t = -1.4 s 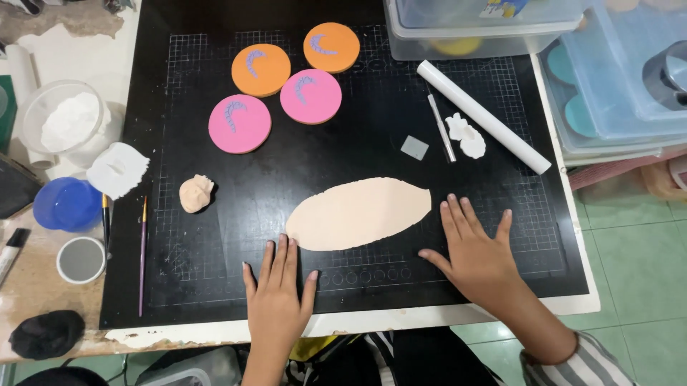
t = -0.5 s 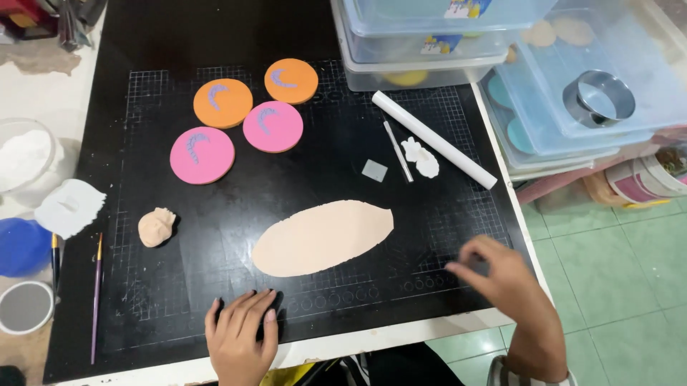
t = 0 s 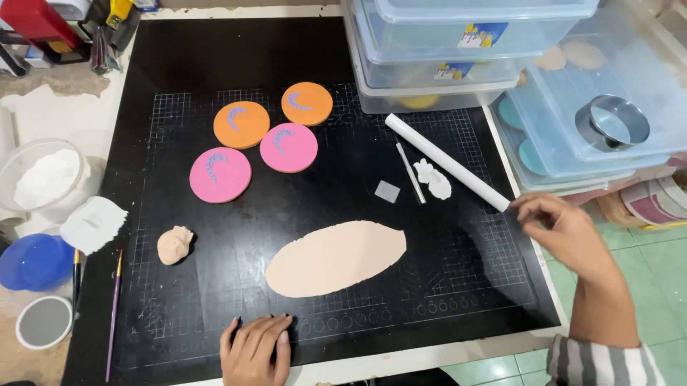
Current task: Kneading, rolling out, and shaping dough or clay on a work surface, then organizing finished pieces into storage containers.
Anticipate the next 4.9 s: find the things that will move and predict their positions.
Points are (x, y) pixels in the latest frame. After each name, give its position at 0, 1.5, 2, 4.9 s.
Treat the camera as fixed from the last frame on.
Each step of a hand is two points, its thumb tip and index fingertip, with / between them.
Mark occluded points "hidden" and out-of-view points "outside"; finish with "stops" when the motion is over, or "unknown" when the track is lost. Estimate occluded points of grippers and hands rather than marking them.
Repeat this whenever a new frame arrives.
clear lidded box of teal discs: (478, 24) (483, 12) outside (227, 22)
right hand: (524, 225)/(518, 224) (498, 9)/(485, 36) (526, 27)/(519, 57) (318, 19)/(330, 3)

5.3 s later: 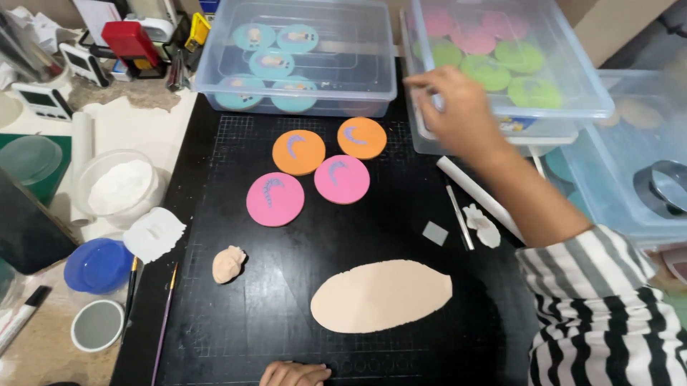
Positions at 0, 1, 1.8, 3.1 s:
clear box of pink and green discs: (502, 66) (502, 66) (502, 66) (524, 85)
clear plastic box lid: (507, 54) (507, 54) (507, 54) (530, 71)
left hand: (292, 371)/(319, 378) (323, 364)/(332, 361) (324, 374)/(336, 371) (323, 380)/(334, 375)
right hand: (419, 93)/(407, 82) (607, 100)/(604, 106) (440, 117)/(451, 103) (517, 122)/(520, 136)

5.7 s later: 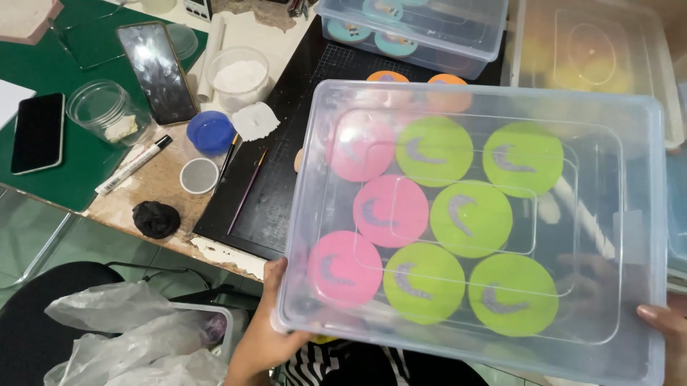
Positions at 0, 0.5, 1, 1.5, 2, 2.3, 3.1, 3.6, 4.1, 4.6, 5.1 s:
clear box of pink and green discs: (467, 220) (460, 203) (470, 202) (441, 205) (411, 216) (408, 221) (407, 214) (406, 223) (427, 213) (386, 207) (374, 187)
clear plastic box lid: (472, 220) (462, 199) (473, 198) (442, 203) (411, 215) (409, 219) (411, 212) (409, 221) (434, 164) outside (629, 96)
pink disc with purple decoration: (345, 268) (338, 248) (348, 263) (329, 272) (327, 293) (326, 299) (339, 291) (351, 291) (355, 285) (318, 285) (302, 274)
left hand: (309, 323)/(277, 257) (291, 292)/(291, 226) (291, 294)/(306, 267) (271, 300)/(285, 273) unknown

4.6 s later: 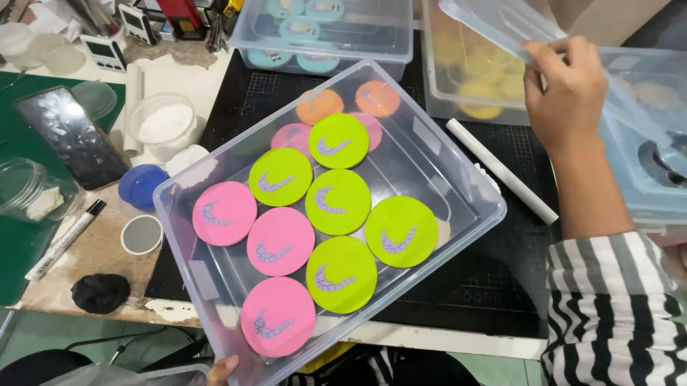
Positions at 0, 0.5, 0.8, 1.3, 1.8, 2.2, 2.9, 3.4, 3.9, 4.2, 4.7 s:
clear box of pink and green discs: (327, 223) (306, 210) (328, 200) (344, 212) (328, 212) (270, 219) (205, 186) (266, 201) (296, 244) (304, 244) (294, 248)
clear plastic box lid: (574, 70) (527, 72) (521, 75) (521, 75) (521, 75) (521, 75) (521, 75) (535, 73) (456, 96) (312, 235) (298, 242)
pink disc with purple decoration: (278, 316) (258, 314) (285, 302) (298, 317) (285, 316) (540, 40) (400, 155) stops
left hand: (252, 341)/(252, 301) (229, 339)/(219, 290) (249, 348)/(248, 297) (265, 350)/(235, 285) (250, 357)/(229, 296) (157, 342)/(189, 313) (167, 320)/(181, 303) (144, 303)/(213, 295) (203, 381)/(198, 318) outside/(207, 329) outside/(181, 338)
right hand: (539, 66)/(522, 46) (463, 86)/(472, 64) (421, 114)/(415, 78) (300, 324)/(255, 294) (276, 316)/(268, 307) (569, 37)/(584, 20) (415, 128)/(423, 112) (598, 116)/(604, 116) (578, 132)/(578, 128) (440, 191)/(425, 166) (416, 191)/(405, 174)

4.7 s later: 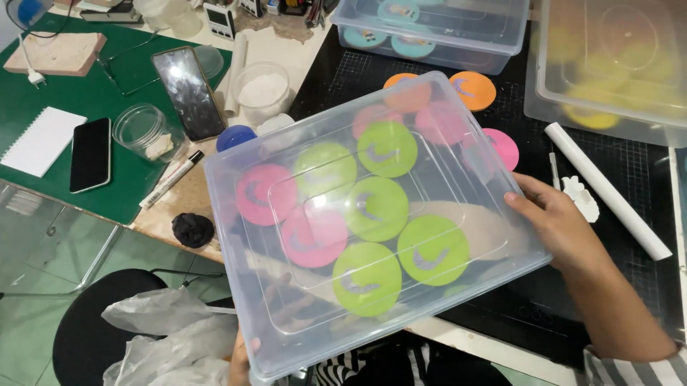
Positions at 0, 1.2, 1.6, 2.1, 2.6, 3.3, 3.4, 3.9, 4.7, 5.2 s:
clear box of pink and green discs: (374, 227) (510, 203) (643, 142) (681, 73) (660, 65) (639, 79) stops
clear plastic box lid: (376, 223) (530, 200) outside outside outside (657, 49) stops
white figure-shaped cutter stamp: (580, 199) (580, 199) (580, 199) (580, 199) (580, 199) (580, 199) (580, 199) (580, 218) (525, 307) (504, 308)
left hand: (248, 337)/(252, 286) (338, 241)/(334, 235) (335, 187)/(328, 152) (337, 204)/(318, 178) (332, 215)/(317, 198) (343, 212)/(338, 200) (345, 212)/(343, 202) (368, 218)/(377, 214) (390, 273)/(416, 276) (355, 355)/(400, 364)
right hand: (508, 196)/(496, 176) outside/(667, 241) outside outside (610, 77)/(672, 47) (604, 134)/(614, 102) (589, 170)/(598, 148) (592, 214)/(586, 209) (532, 319)/(527, 324) (516, 311)/(516, 310)

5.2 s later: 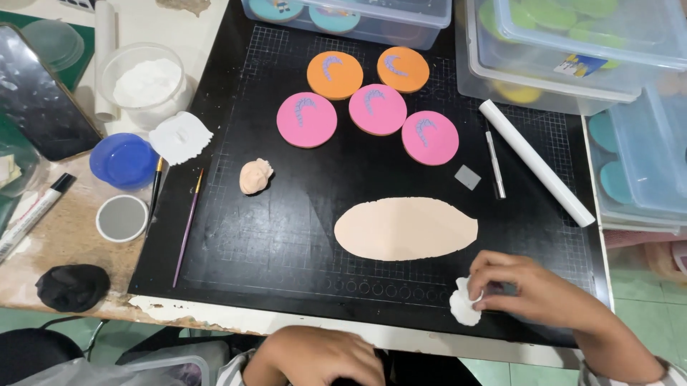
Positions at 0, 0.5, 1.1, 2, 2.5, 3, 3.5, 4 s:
white figure-shaped cutter stamp: (466, 301) (436, 270) (411, 288) (386, 226) (370, 224) stops
left hand: outside outside/(436, 375) (414, 325)/(420, 322) (407, 351)/(433, 335) (369, 302)/(375, 309) (367, 291)/(374, 301) stops
right hand: (477, 302)/(477, 301) (431, 269)/(428, 264) (419, 283)/(414, 273) (388, 239)/(389, 219) (368, 239)/(371, 219) stops

